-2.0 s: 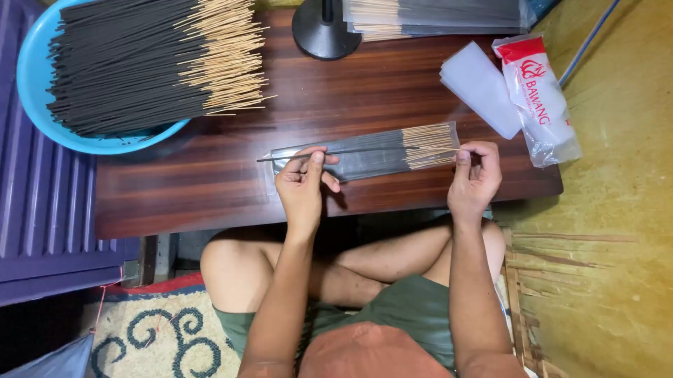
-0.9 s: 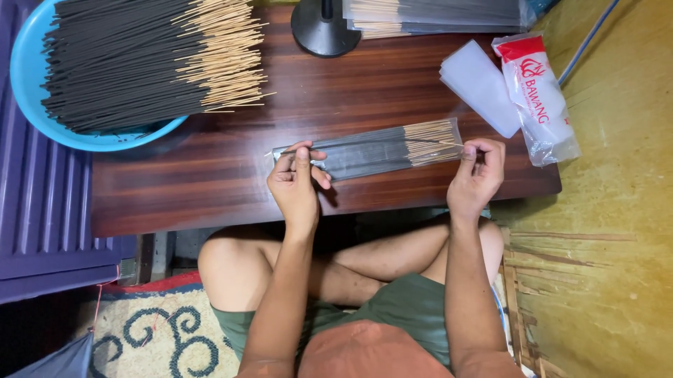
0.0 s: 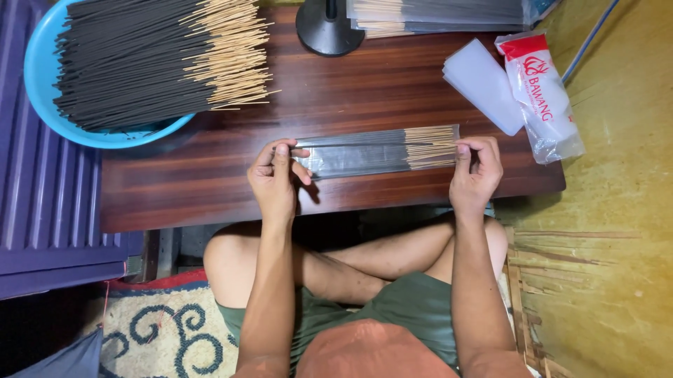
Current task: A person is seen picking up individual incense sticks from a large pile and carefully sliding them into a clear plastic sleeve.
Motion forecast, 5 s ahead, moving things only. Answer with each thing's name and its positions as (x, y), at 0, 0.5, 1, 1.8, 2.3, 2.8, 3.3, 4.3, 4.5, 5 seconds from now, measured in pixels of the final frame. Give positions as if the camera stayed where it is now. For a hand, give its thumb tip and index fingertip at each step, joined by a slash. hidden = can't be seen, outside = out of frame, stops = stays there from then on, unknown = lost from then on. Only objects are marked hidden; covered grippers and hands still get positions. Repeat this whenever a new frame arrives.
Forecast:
black incense stick: (370, 144) (363, 144) (353, 154) (350, 153) (331, 160) (335, 148) (317, 163) (320, 170) (321, 169) (334, 159)
left hand: (280, 146)/(294, 144) (269, 146)/(282, 143) (297, 150)/(303, 148) (310, 155)/(315, 150) (323, 162)/(325, 156) (348, 148)/(351, 141) (361, 165)/(364, 159) (361, 171)/(364, 160) (366, 174)/(369, 165) (344, 160)/(346, 152)
right hand: (463, 141)/(454, 144) (454, 142)/(447, 145) (442, 149)/(436, 153) (453, 147)/(447, 148) (424, 153)/(425, 149) (434, 145)/(428, 147) (402, 163)/(404, 166) (412, 164)/(412, 177) (403, 167)/(406, 177) (428, 153)/(423, 163)

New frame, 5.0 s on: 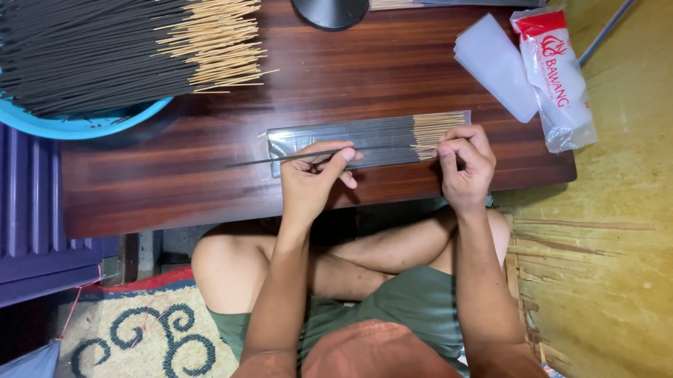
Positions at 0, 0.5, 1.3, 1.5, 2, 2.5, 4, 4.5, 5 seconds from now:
black incense stick: (336, 151) (325, 157) (356, 138) (352, 135) (350, 124) (360, 122) (333, 128) (323, 133) (326, 134)
left hand: (350, 153)/(352, 144) (361, 157)/(362, 147) (338, 143)/(339, 134) (335, 142)/(336, 133) (303, 127)/(305, 121) (274, 130)/(277, 125) (282, 130)/(285, 124) (338, 133)/(339, 127) (344, 134)/(347, 128)
right hand: (441, 145)/(434, 154) (427, 146)/(425, 158) (465, 130)/(451, 143) (457, 124)/(446, 140) (456, 125)/(442, 138) (466, 115)/(450, 129) (430, 124)/(423, 134) (426, 129)/(419, 139) (433, 126)/(419, 135)

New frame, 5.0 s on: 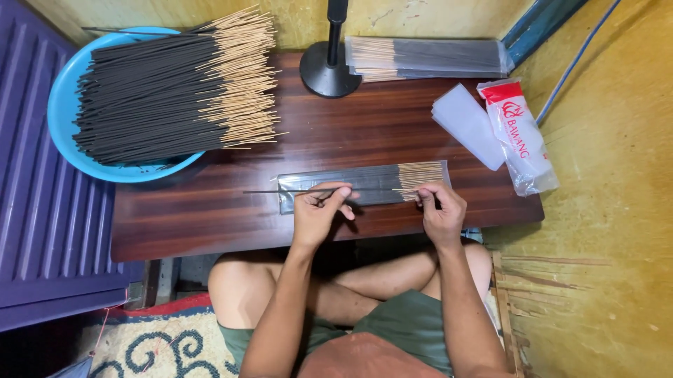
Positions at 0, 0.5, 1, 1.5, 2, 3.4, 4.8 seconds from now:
black incense stick: (331, 190) (327, 197) (325, 192) (328, 192) (368, 181) (372, 194) (488, 220)
clear plastic sleeve of incense sticks: (363, 186) (363, 186) (363, 186) (363, 186) (363, 186) (363, 186) (347, 190)
left hand: (346, 190)/(348, 185) (359, 199)/(361, 192) (351, 194)/(353, 187) (353, 195)/(354, 188) (319, 183)/(323, 179) (388, 198)/(398, 198) (349, 199)/(355, 182)
right hand: (421, 185)/(410, 191) (400, 195)/(399, 203) (417, 186)/(411, 194) (415, 187)/(413, 207) (472, 180)/(456, 189) (459, 221)/(453, 219) (534, 262)/(529, 249)

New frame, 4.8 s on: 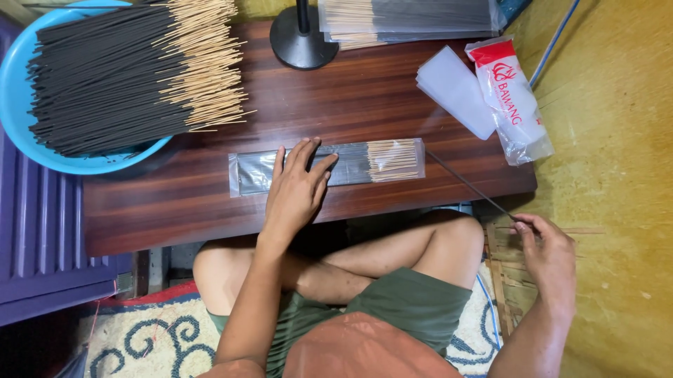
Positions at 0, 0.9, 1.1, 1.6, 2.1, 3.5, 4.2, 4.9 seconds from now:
black incense stick: (475, 190) (432, 155) (424, 153) (408, 150) (382, 152) (336, 158) (333, 159) hidden
left hand: (327, 175)/(332, 157) (327, 174)/(339, 155) (344, 180)/(349, 151) (359, 189)/(348, 150) (360, 189)/(350, 151) (360, 190)/(351, 150) (359, 190)/(350, 151) (289, 181)/(273, 145)
right hand: (521, 230)/(516, 217) (467, 156)/(459, 152) (463, 153)/(457, 148) (441, 149)/(435, 147) (459, 149)/(454, 147) (410, 148)/(419, 143) (413, 149)/(418, 142) (269, 197)/(265, 153)

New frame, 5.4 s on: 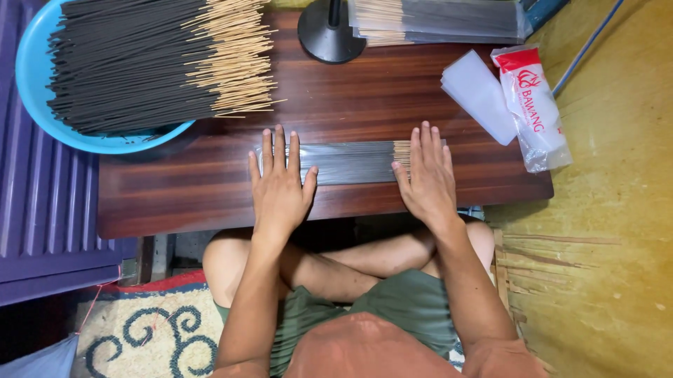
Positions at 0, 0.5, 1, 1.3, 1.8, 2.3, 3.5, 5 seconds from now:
left hand: (316, 169)/(293, 135) (401, 185)/(393, 146) (310, 174)/(291, 139) (311, 178)/(297, 144) (313, 176)/(292, 141) (311, 184)/(295, 143) (421, 192)/(414, 154) (324, 183)/(301, 147)
right hand: (395, 164)/(416, 130) (406, 162)/(426, 131) (405, 161)/(427, 131) (276, 207)/(282, 159) (389, 180)/(406, 139) (291, 207)/(298, 154) (416, 174)/(436, 142) (405, 175)/(426, 141)

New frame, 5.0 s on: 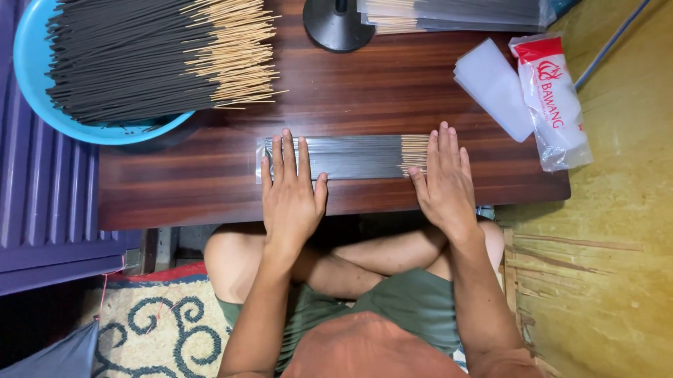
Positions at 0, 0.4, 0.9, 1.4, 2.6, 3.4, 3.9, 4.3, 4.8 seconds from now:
black incense stick: hidden hidden hidden hidden (287, 149) (297, 141) (293, 156) (314, 158) (315, 157)
left hand: (325, 176)/(302, 138) (293, 172)/(285, 145) (152, 49)/(153, 41) (173, 46)/(170, 40) (324, 153)/(327, 146) (350, 159)/(352, 151) (352, 164)/(356, 158) (340, 158)/(342, 152) (336, 158)/(338, 152)
right hand: (411, 168)/(433, 133) (399, 151)/(418, 103) (223, 39)/(211, 27) (216, 33)/(216, 29) (358, 148)/(354, 151) (386, 163)/(385, 172) (389, 161)/(387, 172) (409, 152)/(402, 171) (407, 154)/(403, 155)

